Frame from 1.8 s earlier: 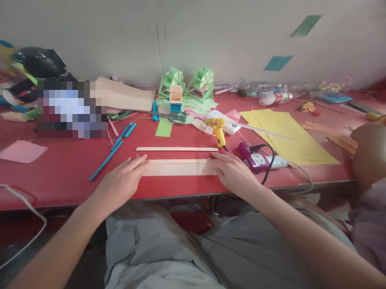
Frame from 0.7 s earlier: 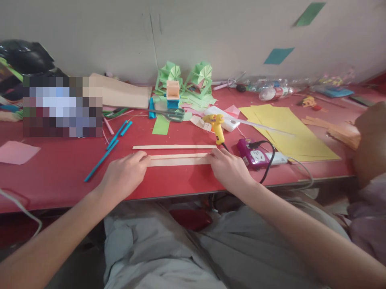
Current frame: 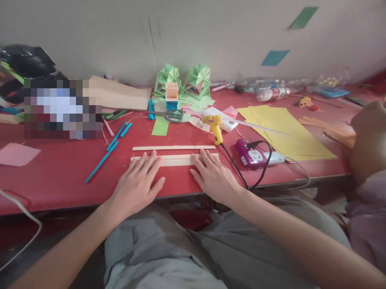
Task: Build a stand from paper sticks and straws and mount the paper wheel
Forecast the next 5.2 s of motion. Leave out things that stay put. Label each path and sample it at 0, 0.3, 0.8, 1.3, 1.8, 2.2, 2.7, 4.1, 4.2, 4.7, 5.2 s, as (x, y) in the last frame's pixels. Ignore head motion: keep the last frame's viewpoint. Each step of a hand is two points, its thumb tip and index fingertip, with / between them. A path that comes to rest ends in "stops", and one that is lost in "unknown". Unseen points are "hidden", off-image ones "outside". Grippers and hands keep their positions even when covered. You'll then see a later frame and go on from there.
folded peach paper strip: (176, 161) (177, 160) (177, 161) (175, 160) (174, 160) (177, 160) (178, 160) (173, 158) (172, 158) (174, 150) (174, 151)
left hand: (161, 178)/(161, 158) (145, 172)/(156, 160) (150, 155)/(156, 158) (151, 171)/(158, 162) (159, 178)/(161, 160) (147, 163)/(158, 165) (151, 161)/(154, 164) (164, 175)/(168, 165) (166, 176)/(171, 167) (173, 166)/(176, 157) (172, 169)/(179, 154)
right hand: (194, 169)/(194, 155) (207, 161)/(202, 160) (206, 153)/(202, 155) (206, 165)/(201, 162) (201, 168)/(196, 158) (207, 159)/(202, 162) (205, 156)/(204, 158) (189, 122)/(192, 113) (184, 121)/(187, 112) (179, 119)/(180, 109) (174, 125)/(172, 117)

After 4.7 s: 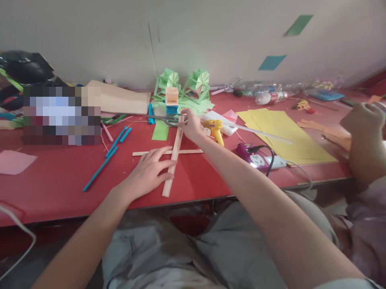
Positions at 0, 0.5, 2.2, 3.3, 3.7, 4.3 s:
yellow hot glue gun: (215, 129) (215, 129) hidden (202, 128) (202, 132) (201, 136)
left hand: (174, 172)/(177, 163) (173, 176)/(180, 160) (175, 172)/(183, 144) stops
right hand: (179, 124)/(180, 114) (174, 130)/(172, 122) unknown

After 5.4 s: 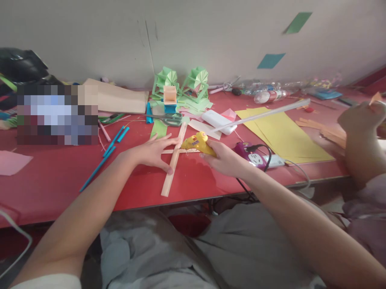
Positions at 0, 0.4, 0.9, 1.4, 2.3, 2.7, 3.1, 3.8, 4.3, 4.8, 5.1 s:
folded peach paper strip: (176, 156) (175, 156) (175, 156) (175, 156) (175, 156) (176, 155) (175, 155) (176, 155) (175, 155) (175, 159) (170, 163)
yellow hot glue gun: (197, 144) (197, 146) (196, 151) (195, 159) (189, 171) (186, 178) (186, 186) (215, 124) (213, 127) stops
left hand: (174, 172)/(181, 142) (173, 171)/(182, 140) (172, 171)/(183, 142) (172, 171)/(183, 144) (172, 172)/(182, 145) (171, 172)/(181, 142) (172, 173)/(181, 143) (170, 171)/(180, 143) (170, 172)/(181, 142) (169, 178)/(182, 148) (161, 178)/(177, 154)
right hand: (202, 155)/(208, 154) (201, 157)/(207, 157) (200, 163)/(207, 164) (203, 170)/(207, 170) (202, 180)/(205, 180) (201, 186)/(202, 187) (202, 194)/(203, 193) (213, 135)/(214, 131) (219, 146)/(224, 143) (209, 147)/(209, 151) (197, 136)/(187, 138)

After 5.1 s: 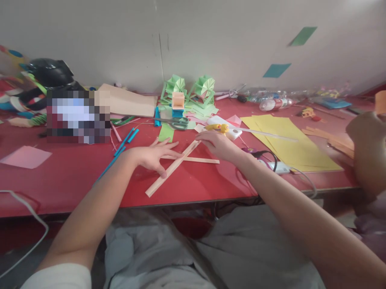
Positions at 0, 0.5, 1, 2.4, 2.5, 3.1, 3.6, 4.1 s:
left hand: (167, 179)/(183, 157) (160, 169)/(169, 146) (156, 167)/(156, 167) (150, 168)/(158, 171) (150, 167)/(158, 171) (146, 172)/(154, 173) (146, 168)/(157, 172) (151, 167)/(155, 169)
right hand: (203, 141)/(194, 142) (199, 149)/(197, 151) (205, 159)/(201, 162) (213, 165)/(209, 170) (214, 165)/(209, 170) (214, 168)/(209, 173) (212, 164)/(207, 168) (204, 162)/(205, 166)

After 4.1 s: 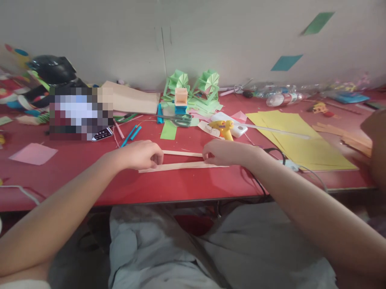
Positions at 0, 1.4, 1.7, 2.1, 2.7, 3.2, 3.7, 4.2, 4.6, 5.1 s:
left hand: (153, 164)/(157, 167) (157, 166)/(160, 170) (156, 168)/(160, 172) (155, 167)/(159, 173) (144, 167)/(153, 171) (143, 167)/(152, 170) (142, 166)/(149, 168) (139, 170)/(146, 170) (139, 172)/(145, 173) (132, 181)/(149, 174)
right hand: (208, 160)/(208, 164) (212, 161)/(210, 168) (221, 164)/(215, 170) (224, 163)/(223, 169) (226, 162)/(218, 167) (224, 162)/(218, 167) (224, 163)/(218, 168) (230, 167)/(218, 169) (229, 168)/(220, 169) (229, 170)/(221, 171)

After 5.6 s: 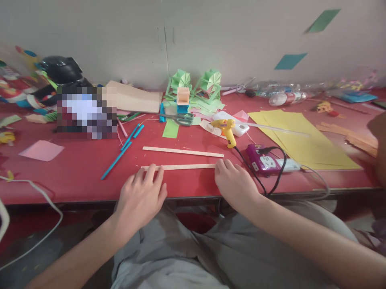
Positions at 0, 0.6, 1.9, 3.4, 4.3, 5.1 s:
left hand: (162, 184)/(164, 169) (170, 184)/(173, 169) (184, 186)/(184, 168) (188, 184)/(191, 166) (190, 182)/(190, 165) (192, 183)/(194, 165)
right hand: (224, 174)/(219, 175) (219, 176)/(210, 162) (211, 176)/(204, 165) (207, 177)/(197, 164) (199, 178)/(194, 167) (207, 182)/(211, 168)

